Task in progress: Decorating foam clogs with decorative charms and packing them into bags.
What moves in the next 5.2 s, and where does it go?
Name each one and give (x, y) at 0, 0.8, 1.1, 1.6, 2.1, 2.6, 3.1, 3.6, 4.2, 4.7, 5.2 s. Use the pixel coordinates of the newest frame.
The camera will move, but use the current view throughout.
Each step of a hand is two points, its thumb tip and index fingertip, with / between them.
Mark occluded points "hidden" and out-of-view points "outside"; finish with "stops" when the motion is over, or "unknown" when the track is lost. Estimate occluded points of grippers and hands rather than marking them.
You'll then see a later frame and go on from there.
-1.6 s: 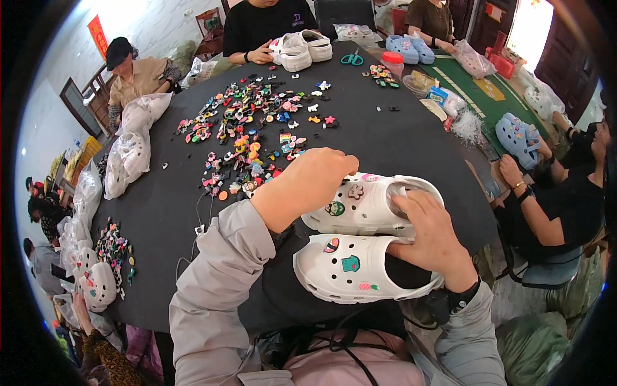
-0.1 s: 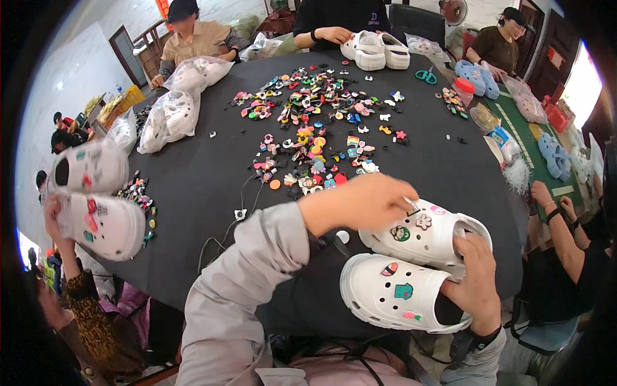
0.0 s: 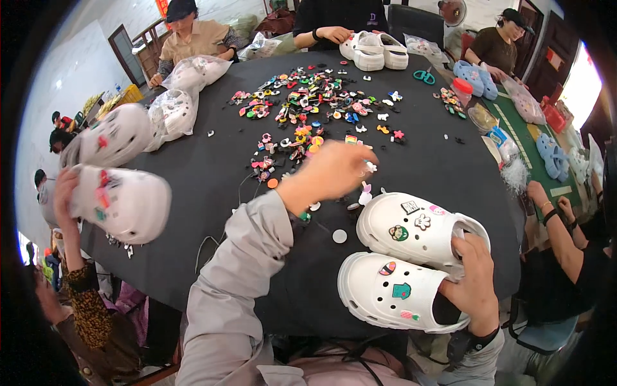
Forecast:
white foam clog with paw charm: (421, 230) (417, 235) (428, 224) (433, 229) (432, 228) (438, 227) (441, 227) (438, 225) (504, 185) (550, 196) (529, 204)
white foam clog with pineapple charm: (403, 292) (393, 291) (398, 274) (395, 275) (395, 276) (398, 275) (398, 276) (400, 275) (464, 235) (523, 211) (512, 211)
small gray charm: hidden (273, 141) (299, 175) (364, 261) (366, 264) (370, 264) (374, 263) (412, 247) (451, 226) hidden hidden
left hand: (355, 167)/(359, 159) (273, 149)/(273, 146) (353, 267)/(358, 261) (358, 274)/(371, 259) (361, 272)/(391, 249) (371, 271)/(399, 237) (358, 277)/(380, 253) (364, 280)/(386, 256) (302, 226)/(306, 211) (311, 234)/(317, 226) (329, 237)/(335, 229)
right hand: (438, 281)/(453, 243) (428, 275)/(448, 238) (428, 259)/(450, 229) (425, 260)/(449, 227) (426, 259)/(450, 227) (426, 262)/(448, 232) (427, 263)/(449, 233) (429, 261)/(450, 232) (503, 236)/(511, 224) (542, 213)/(547, 206) (522, 228)/(526, 221)

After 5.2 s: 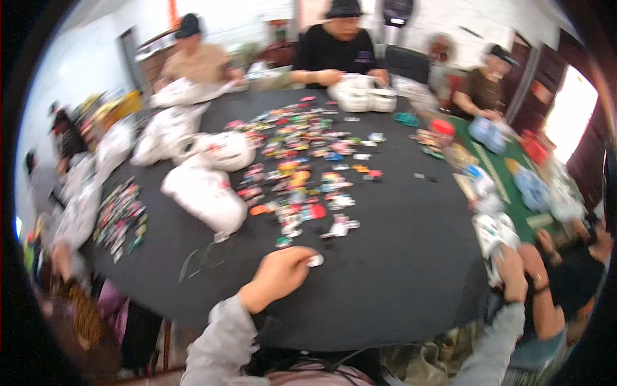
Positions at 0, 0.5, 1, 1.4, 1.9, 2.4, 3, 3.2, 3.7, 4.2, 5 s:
white foam clog with paw charm: (504, 234) (535, 228) stops
white foam clog with pineapple charm: (489, 243) (525, 235) stops
white foam clog with cupcake charm: (204, 198) (204, 201) (190, 218) (193, 216) (201, 216) (209, 183) (227, 208) (334, 253) (424, 279) (424, 271) (438, 261)
white foam clog with football badge charm: (218, 151) (218, 151) (218, 151) (218, 151) (218, 151) (213, 153) (226, 145) (321, 185) (381, 239) (374, 245) (385, 278)
left hand: (307, 261)/(313, 254) (204, 184)/(203, 172) (182, 255)/(176, 237) (160, 185)/(167, 172) (181, 190)/(190, 184) (189, 162)/(190, 156) (201, 182)/(202, 177) (297, 219)/(287, 214) (378, 297)/(389, 272) (338, 300)/(350, 284) (399, 361)/(420, 345)
right hand: (498, 257)/(502, 251) (410, 306)/(417, 292) (409, 305)/(417, 293) (409, 303)/(417, 292) (410, 305)/(418, 294) (409, 305)/(416, 295) (406, 304)/(413, 294) (384, 325)/(401, 304) (430, 309)/(448, 289) (391, 310)/(405, 282) (417, 304)/(442, 278)

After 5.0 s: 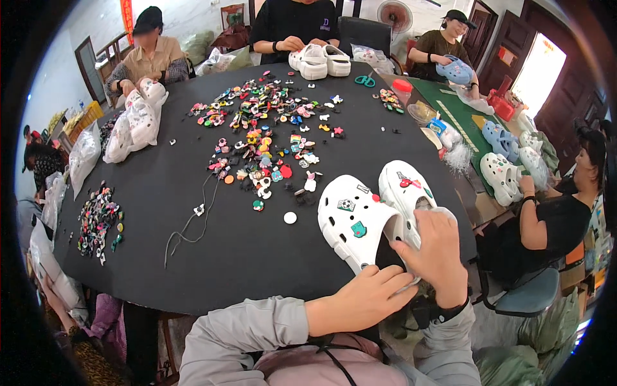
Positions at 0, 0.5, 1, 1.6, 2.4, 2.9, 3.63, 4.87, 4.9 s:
white foam clog with cupcake charm: (410, 201) (408, 199) (380, 202) (359, 205) (357, 203) (358, 205) (371, 213) stops
white foam clog with football badge charm: (362, 227) (363, 234) (356, 259) (351, 266) (352, 267) (347, 264) (343, 272) (348, 277) (348, 277)
rainbow striped charm: hidden hidden hidden hidden hidden hidden (329, 221) (357, 254) (357, 254)
left hand: (393, 307)/(410, 286) (348, 280)/(351, 275) (333, 213)/(339, 201) (348, 249)/(352, 231) (336, 249)/(350, 245) (300, 194)/(303, 180) (320, 211)/(327, 206) (351, 256)/(362, 246) (350, 256)/(362, 245)
right hand: (398, 245)/(418, 216) (392, 245)/(417, 216) (396, 259)/(393, 238) (385, 261)/(380, 236) (387, 252)/(390, 224) (384, 255)/(386, 243) (391, 275)/(386, 262) (385, 273)/(380, 260) unknown

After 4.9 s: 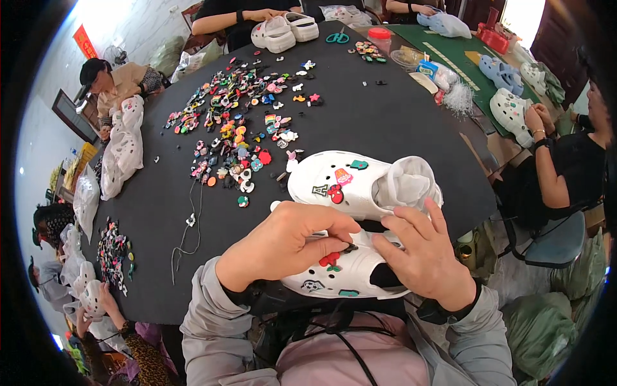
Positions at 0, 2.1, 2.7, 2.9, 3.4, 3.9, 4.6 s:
white foam clog with cupcake charm: (359, 185) (358, 182) (356, 182) (356, 180) (355, 172) (369, 174) (374, 170)
white foam clog with football badge charm: (343, 268) (341, 251) (342, 250) (345, 250) (345, 247) (349, 248) (355, 247)
soccer ball charm: hidden hidden (253, 133) (251, 131) (301, 145) (354, 156) (358, 152)
left hand: (340, 244)/(351, 230) (279, 165)/(281, 154) (249, 133)/(251, 133) (242, 131)/(250, 129) (300, 154)/(298, 141) (347, 175)/(356, 162) (346, 165)/(379, 132)

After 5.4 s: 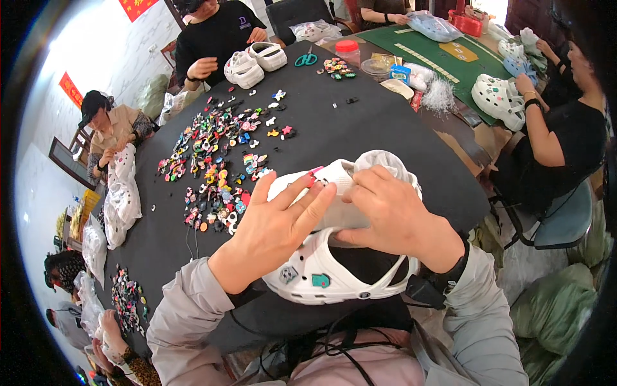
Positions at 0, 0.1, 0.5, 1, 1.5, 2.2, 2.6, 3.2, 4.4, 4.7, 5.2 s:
white foam clog with cupcake charm: (337, 193) (336, 193) (340, 191) (344, 197) (392, 120) (467, 72) (504, 86) (471, 124) (497, 93) stops
white foam clog with football badge charm: (333, 268) (331, 266) (340, 268) (336, 268) (382, 194) (447, 125) (483, 111) (463, 134) (489, 101) stops
left hand: (302, 222)/(330, 184) (299, 227)/(329, 191) (310, 225)/(331, 191) (294, 209)/(314, 170) (253, 232)/(245, 209) (262, 237)/(256, 215) (269, 235)/(261, 214) (266, 234)/(256, 210) (258, 307)/(257, 290) (294, 326)/(298, 291) (315, 327)/(329, 286)
right hand: (345, 235)/(352, 203) (345, 233)/(354, 203) (352, 233)/(354, 206) (354, 238)/(361, 220) (427, 177)/(424, 170) (484, 117)/(488, 110) (497, 111)/(499, 102) (486, 165)/(485, 149) (417, 316)/(421, 313) (405, 315)/(408, 311) (407, 337)/(411, 334)

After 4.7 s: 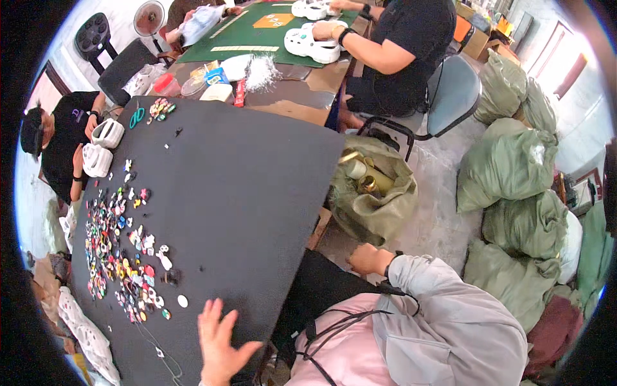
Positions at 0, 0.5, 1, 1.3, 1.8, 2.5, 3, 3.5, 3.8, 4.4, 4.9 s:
left hand: (258, 346)/(234, 317) (274, 336)/(253, 297) (268, 331)/(241, 289) (269, 328)/(248, 286) (272, 324)/(258, 285) (272, 318)/(246, 283) (301, 192)/(273, 157) (308, 179)/(277, 149) (341, 168)/(323, 136) (384, 155)/(372, 127) (361, 150)/(339, 130)
right hand: (354, 269)/(355, 264) (371, 284)/(373, 280) (393, 290)/(397, 282) (402, 295)/(406, 285) (412, 308)/(418, 299) (416, 289)/(420, 285) (446, 299)/(447, 301) (453, 295)/(451, 295) (457, 307)/(453, 308) (466, 327)/(460, 330) (503, 276)/(499, 280)

